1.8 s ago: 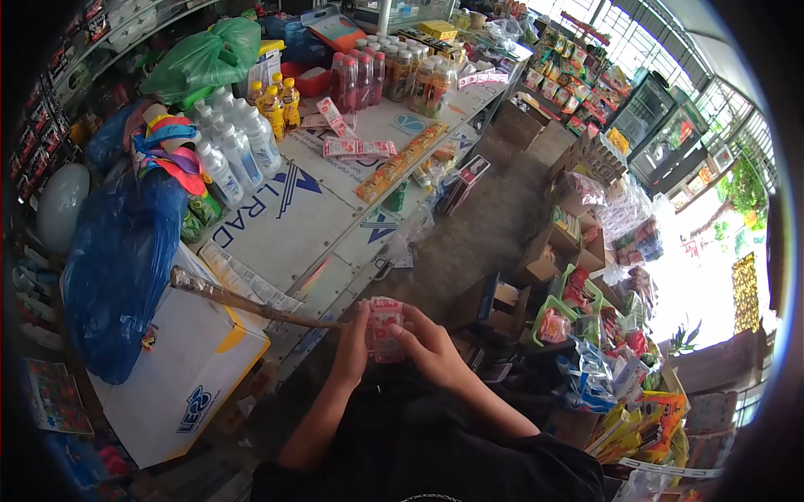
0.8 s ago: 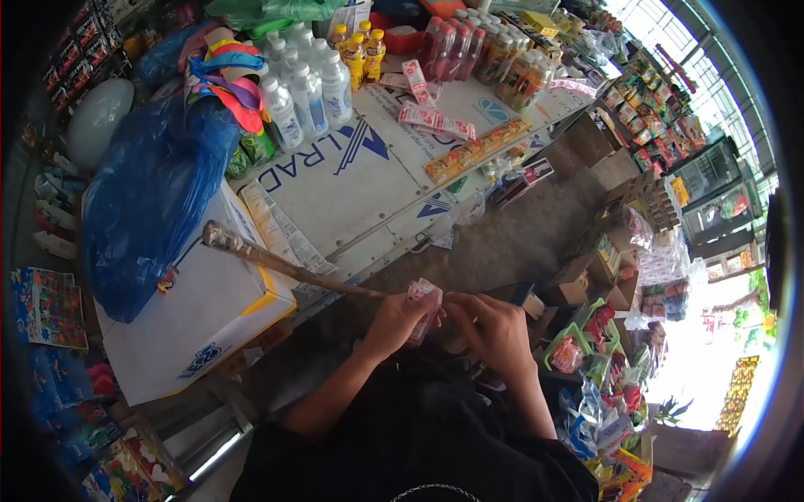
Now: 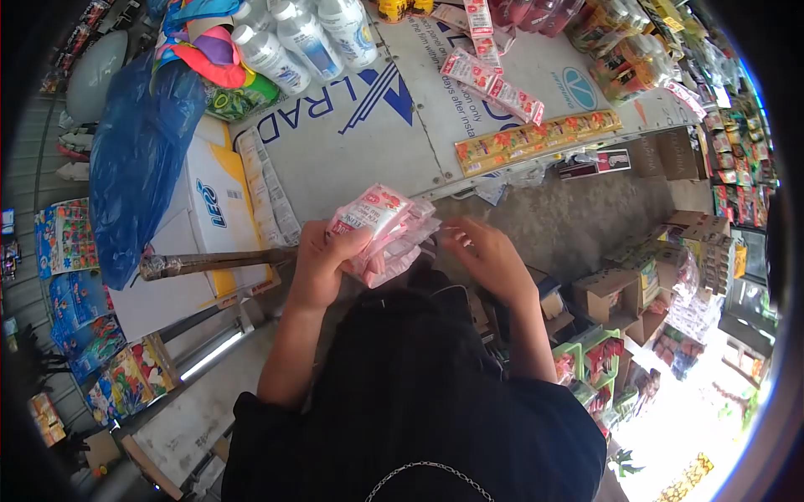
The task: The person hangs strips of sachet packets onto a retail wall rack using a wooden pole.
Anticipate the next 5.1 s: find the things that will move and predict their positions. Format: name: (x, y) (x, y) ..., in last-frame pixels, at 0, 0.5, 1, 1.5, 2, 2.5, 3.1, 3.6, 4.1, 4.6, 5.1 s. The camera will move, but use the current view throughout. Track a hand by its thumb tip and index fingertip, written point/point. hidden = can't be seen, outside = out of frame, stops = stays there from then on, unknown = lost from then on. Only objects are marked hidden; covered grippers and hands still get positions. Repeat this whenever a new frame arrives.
bundle of pink sachet strips: (383, 232) (397, 231) (338, 273) (334, 290) (302, 316) (360, 386) (434, 394) (386, 408) (392, 420) (403, 413) (365, 441)
pink sachet strip: (494, 87) (494, 87) (494, 87) (495, 78) (678, 59) hidden (411, 402) (393, 351) (403, 406) outside outside
left hand: (360, 232)/(375, 255) (377, 238)/(392, 264) (269, 319)/(288, 334) (290, 324)/(309, 329) (297, 317)/(319, 332) (343, 350)/(418, 393) (450, 374)/(473, 393) (395, 399)/(419, 405) (404, 423)/(416, 422) (398, 460)/(409, 437) (361, 472)/(376, 459)
right hand: (452, 241)/(451, 224) (502, 182)/(501, 168) (524, 121)/(540, 90) (532, 97)/(545, 77) unknown

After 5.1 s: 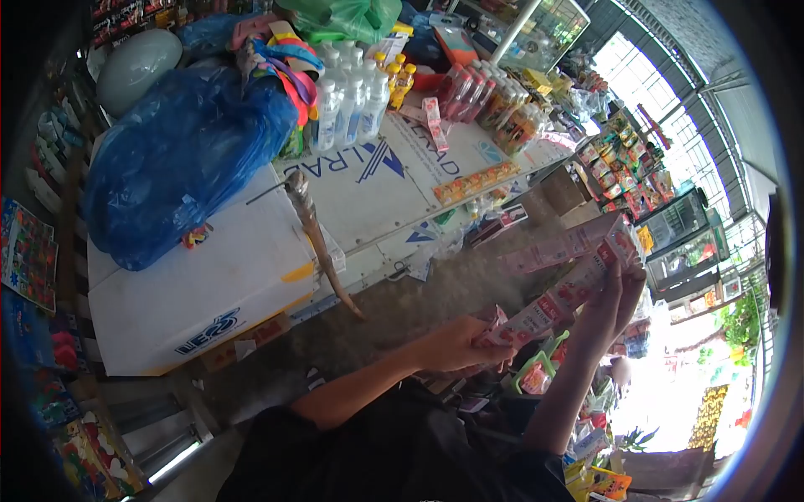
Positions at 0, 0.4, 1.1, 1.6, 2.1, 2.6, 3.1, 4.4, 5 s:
bundle of pink sachet strips: (494, 329) (485, 348) (483, 353) (471, 346) (486, 276) (455, 274) (442, 279) (450, 204) (421, 200)
pink sachet strip: (588, 266) (572, 292) (502, 322) (484, 330) hidden hidden hidden hidden hidden
pink sachet strip: (435, 123) (435, 123) (435, 123) (435, 123) (435, 123) (435, 123) (435, 123) (435, 123) (470, 77)
left hand: (510, 353)/(504, 358) (502, 360)/(497, 366) (505, 356)/(502, 370) (498, 350)/(497, 362) (539, 300)/(543, 288) (567, 286)/(549, 266) (529, 280)/(528, 268) (468, 217)/(465, 230) (432, 210)/(428, 220)
right hand: (617, 267)/(615, 262) (606, 281)/(605, 279) (521, 305)/(516, 311) (483, 333)/(473, 336) (482, 342)/(515, 323) (523, 340)/(558, 319) (472, 355)/(495, 339) (459, 126)/(464, 123) (506, 76)/(499, 75)

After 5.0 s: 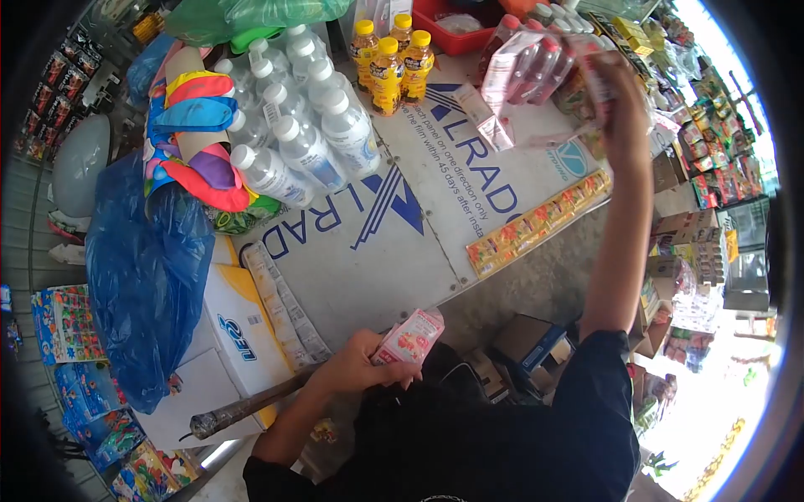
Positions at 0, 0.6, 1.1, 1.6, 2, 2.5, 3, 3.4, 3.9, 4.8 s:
bundle of pink sachet strips: (408, 341) (402, 395) (400, 449) (419, 495) outside outside outside outside outside outside
pink sachet strip: (528, 56) (708, 436) hidden hidden hidden outside outside outside outside (539, 457)
left hand: (416, 372)/(410, 378) (431, 393)/(436, 390) (433, 448)/(453, 435) outside/(491, 492) outside outside outside outside outside outside

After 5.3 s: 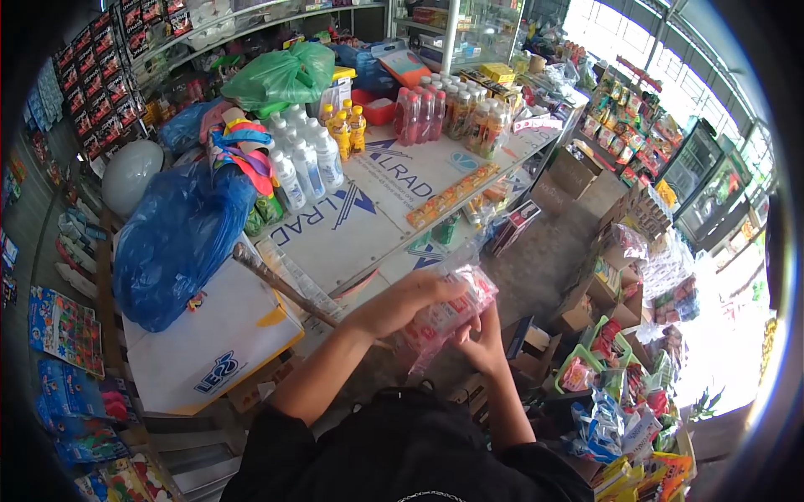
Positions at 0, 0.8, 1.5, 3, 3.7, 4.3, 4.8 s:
bundle of pink sachet strips: (446, 311) (484, 317) (511, 298) (479, 301) (500, 285) (525, 275) (516, 283)
left hand: (460, 285)/(470, 318) (515, 315)/(509, 329) (533, 295)/(515, 310) (493, 303)/(488, 314) (522, 270)/(510, 294) (539, 265)/(534, 282) (541, 270)/(531, 291)
right hand: (451, 335)/(467, 286) (457, 331)/(464, 307) (510, 330)/(505, 297) (476, 341)/(464, 291) (500, 309)/(499, 275) (507, 287)/(535, 243) (502, 290)/(521, 260)

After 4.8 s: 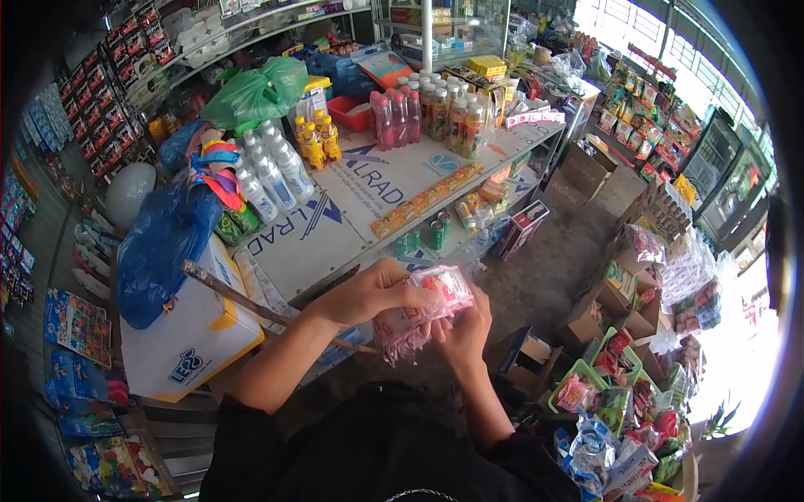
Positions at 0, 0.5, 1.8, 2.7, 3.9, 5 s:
bundle of pink sachet strips: (425, 307) (417, 270) (433, 287) (366, 337) (269, 408) (274, 391)
left hand: (431, 298)/(423, 320) (398, 209)/(395, 258) (406, 301)/(426, 313) (369, 311)/(373, 320) (268, 405)/(284, 416) (270, 372)/(288, 386)
right hand: (424, 311)/(451, 278) (430, 279)/(477, 224) (473, 254)/(460, 227) (389, 310)/(378, 297) (296, 418)/(269, 383) (284, 386)/(257, 368)

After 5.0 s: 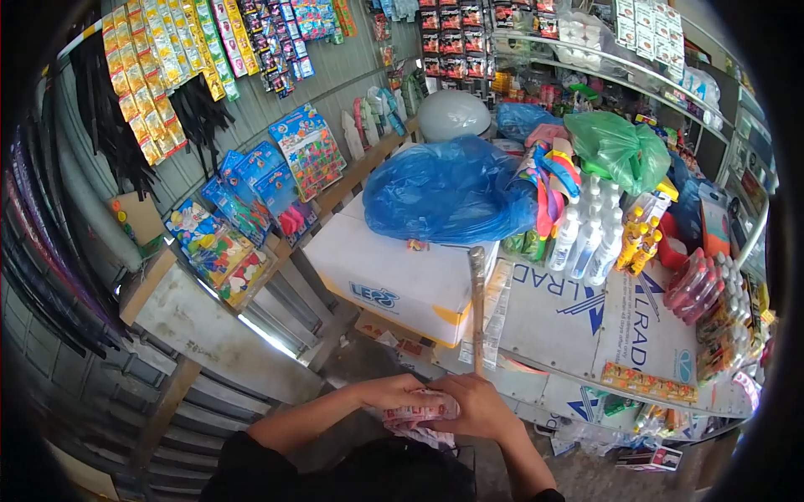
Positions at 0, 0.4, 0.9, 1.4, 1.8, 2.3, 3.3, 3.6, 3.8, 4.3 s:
bundle of pink sachet strips: (421, 413) (461, 423) (480, 432) (466, 449) (456, 450) (450, 484) (478, 494) (481, 486) (473, 480) (476, 481)
left hand: (439, 401)/(431, 415) (476, 414)/(463, 421) (467, 437)/(464, 436) (441, 450)/(445, 449) (423, 459)/(440, 455) (418, 483)/(437, 476) outside/(469, 489) outside/(471, 489) (438, 501)/(461, 479) (482, 477)/(486, 471)
right hand: (434, 422)/(434, 388) (470, 436)/(482, 406) (474, 449)/(501, 426) (455, 467)/(489, 443) (441, 470)/(476, 445) outside/(474, 490) outside/(495, 496) outside/(501, 490) (466, 498)/(502, 485) (476, 501)/(510, 481)

